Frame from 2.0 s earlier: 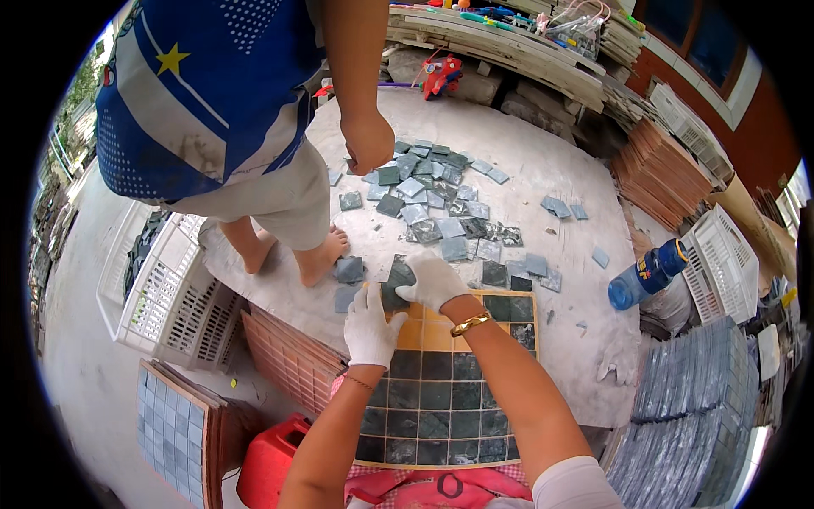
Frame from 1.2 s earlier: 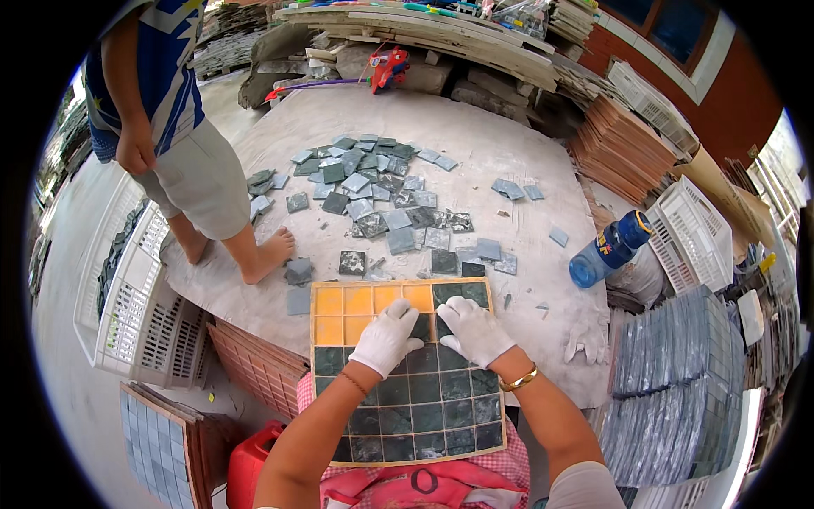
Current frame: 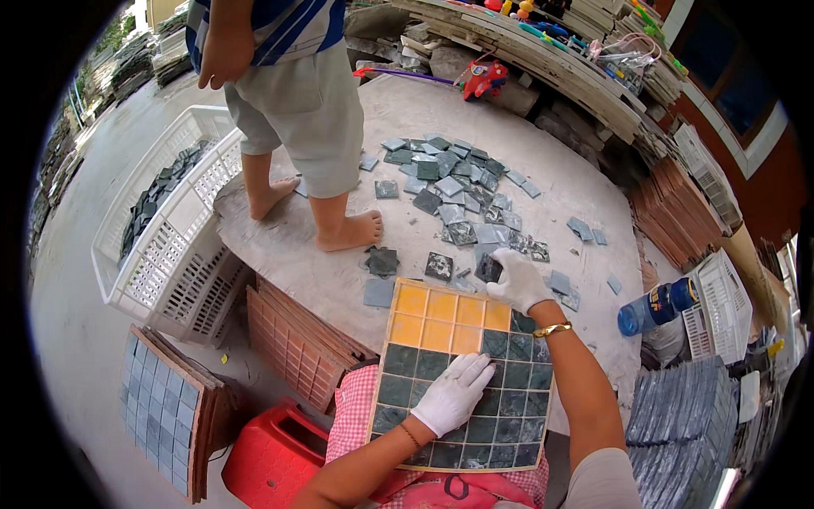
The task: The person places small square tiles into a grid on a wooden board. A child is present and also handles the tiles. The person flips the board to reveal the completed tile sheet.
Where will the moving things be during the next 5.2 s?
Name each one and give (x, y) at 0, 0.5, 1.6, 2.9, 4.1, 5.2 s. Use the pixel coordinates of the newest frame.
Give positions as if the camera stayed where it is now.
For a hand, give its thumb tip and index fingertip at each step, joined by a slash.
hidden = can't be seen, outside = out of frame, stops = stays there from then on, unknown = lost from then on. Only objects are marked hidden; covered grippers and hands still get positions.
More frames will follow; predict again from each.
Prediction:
black marbled square tile: (488, 268) (467, 339) (468, 341) (418, 293) stops
grey-green square tile: hidden (525, 286) (494, 263) hidden hidden hidden
dark green square tile: hidden hidden hidden hidden (431, 169) (443, 304)
left hand: (479, 395)/(491, 369) (441, 396)/(445, 364) (412, 376)/(411, 341) (411, 370)/(409, 340) (411, 338)/(412, 311) (425, 345)/(431, 310)
right hand: (490, 284)/(494, 257) (469, 351)/(470, 333) (487, 282)/(497, 259) (428, 290)/(433, 278) (439, 183)/(437, 168) (446, 298)/(452, 277)

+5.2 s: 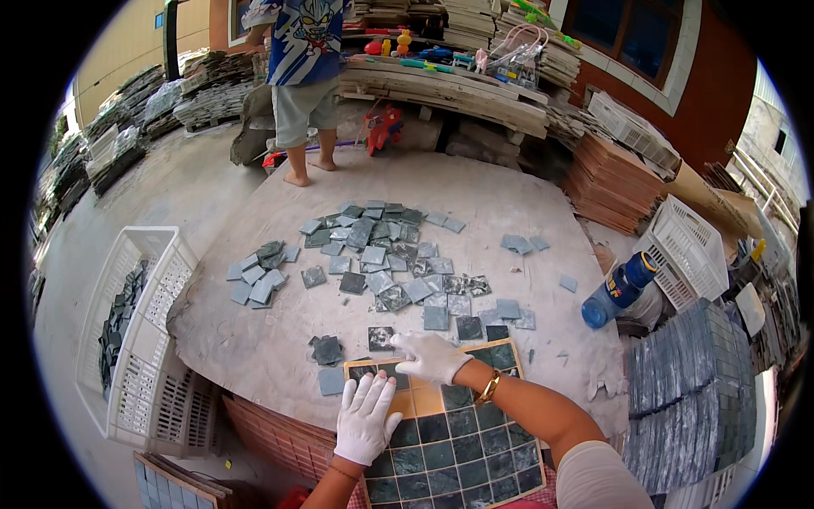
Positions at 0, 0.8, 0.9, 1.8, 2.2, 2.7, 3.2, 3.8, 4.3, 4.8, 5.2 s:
dark green square tile: (469, 328) (426, 350) (428, 360) (426, 371) stops
dark green square tile: hidden hidden hidden hidden hidden (431, 305) (429, 300) (452, 365) stops
dark square tile with grey back: (509, 309) (509, 309) (509, 309) (509, 309) (509, 309) (509, 309) (509, 309) (509, 309) (508, 308) (476, 329) (429, 394)
left hand: (395, 412)/(388, 381) (399, 406)/(396, 377) (398, 406)/(395, 378) (427, 406)/(424, 378) (428, 406)/(425, 380) (430, 405)/(427, 380) (427, 403)/(425, 378) (413, 399)/(414, 377) (408, 402)/(411, 380) (398, 394)/(399, 373) (351, 433)/(344, 415)
right hand: (401, 363)/(402, 341) (435, 339)/(427, 328) (435, 353)/(426, 341) (447, 305)/(445, 292) (436, 290)/(437, 272) (432, 290)/(437, 278) (429, 317)/(441, 292) (457, 378)/(453, 359) (505, 313)/(502, 298) (485, 323)/(472, 309) (434, 392)/(425, 376)

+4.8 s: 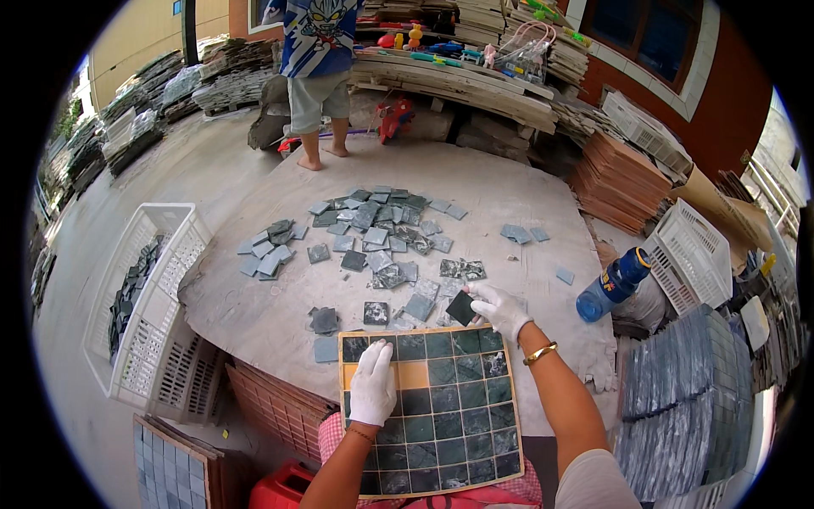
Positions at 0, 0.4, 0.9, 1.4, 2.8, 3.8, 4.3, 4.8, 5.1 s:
dark square tile with grey back: (462, 308) (413, 369) stops
green square tile with grey back: (516, 305) (516, 305) (516, 305) (519, 293) (494, 305) stops
green square tile with grey back: (565, 275) (565, 275) (565, 275) (565, 275) (566, 273) (410, 340) (384, 374) stops
left hand: (385, 367)/(387, 346) (338, 401)/(332, 384) (423, 403)/(413, 369) (424, 401)/(411, 367) (420, 402)/(411, 370) (429, 408)/(425, 383) (404, 434)/(396, 404) (402, 402)/(388, 368) (400, 407)/(386, 375)
right hand: (473, 305)/(463, 291) (420, 369)/(412, 352) (443, 357)/(435, 337) (520, 301)/(523, 283) (544, 282)/(545, 276) (430, 325)/(415, 318) (394, 375)/(391, 359) (499, 265)/(501, 259) (520, 244)/(530, 240)

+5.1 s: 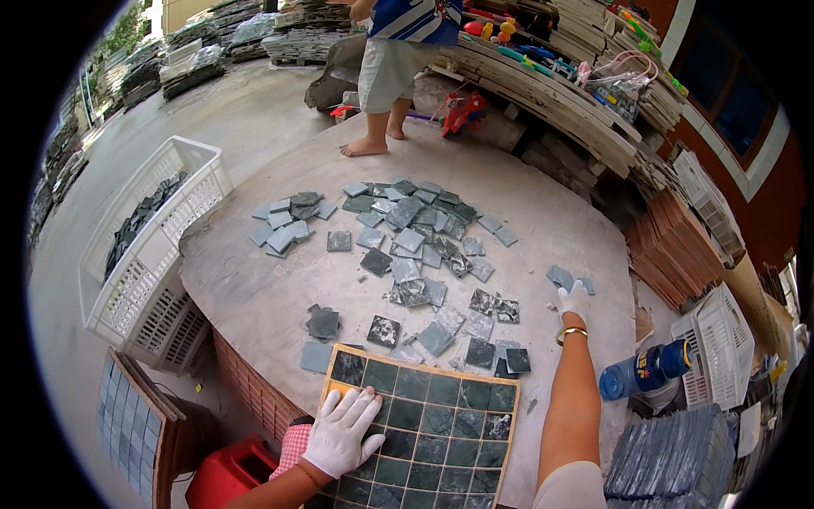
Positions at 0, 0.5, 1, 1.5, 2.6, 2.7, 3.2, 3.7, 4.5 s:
green square tile with grey back: (567, 282) (502, 294) (396, 364) (436, 335) stops
green square tile with grey back: (556, 274) (556, 274) (556, 274) (556, 274) (357, 386) (344, 396) hidden hidden hidden
left hand: (382, 438)/(377, 400) (387, 433)/(381, 397) (391, 444)/(384, 409) (382, 448)/(378, 415) (388, 451)/(383, 420) (386, 465)/(383, 436) (370, 435)/(368, 394) (307, 375)/(305, 349) (381, 393)/(382, 357)
right hand: (561, 289)/(573, 287) (512, 297)/(506, 285) (415, 359)/(414, 348) (518, 297)/(523, 288) (379, 377)/(374, 362) (367, 385)/(362, 369) (475, 391)/(501, 365) (317, 393)/(339, 355) (394, 487)/(426, 450)

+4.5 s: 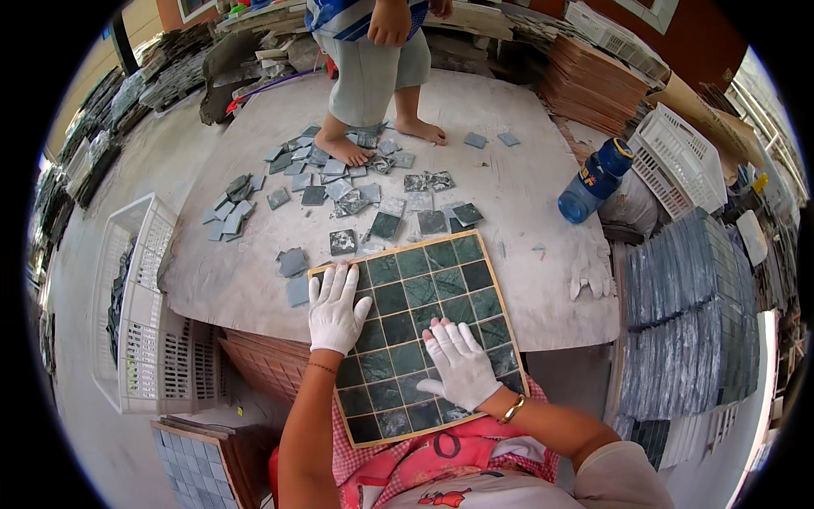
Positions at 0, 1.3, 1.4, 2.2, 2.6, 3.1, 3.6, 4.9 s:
orange backing tray: (265, 369) (265, 369) (265, 369) (265, 369) (271, 374) (264, 384) (235, 395) (414, 359)
left hand: (368, 301)/(354, 269) (427, 435)/(415, 396) (403, 437)/(379, 398) (303, 419)/(304, 411) (301, 360)/(296, 368) (309, 367)/(286, 369) (278, 406)/(270, 402) (339, 410)/(339, 415)
right hand: (422, 383)/(430, 333) (505, 382)/(521, 349) (491, 392)/(509, 353) (424, 438)/(412, 424) (491, 345)/(487, 336) (496, 339)/(494, 334) (480, 346)/(480, 343) (505, 354)/(515, 361)

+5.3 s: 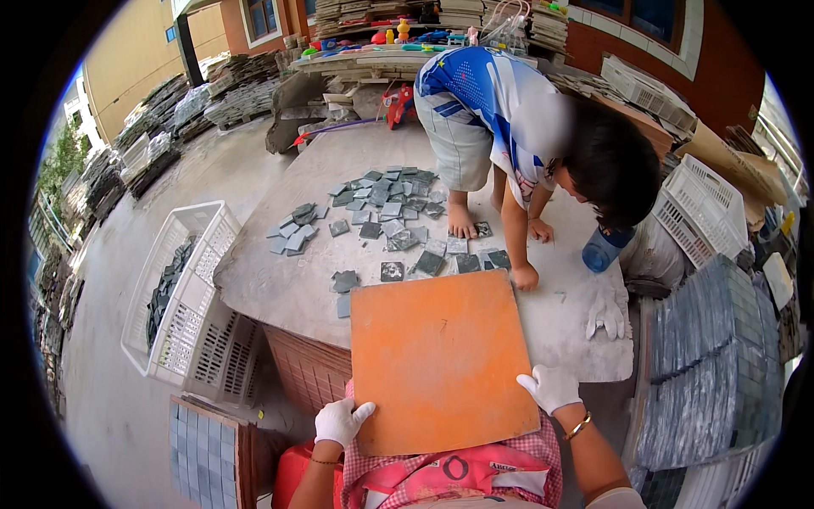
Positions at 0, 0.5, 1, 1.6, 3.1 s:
orange backing tray: (441, 363) (437, 363) (440, 364) (448, 386) (450, 347)
left hand: (373, 405)/(352, 415) (363, 388)/(363, 398) (422, 432)/(421, 404) (361, 403)/(364, 406) (343, 347)/(353, 340)
right hand: (521, 378)/(540, 381) (536, 386)/(543, 385) (514, 440)/(486, 422) (528, 378)/(533, 387) (557, 299)/(546, 299)

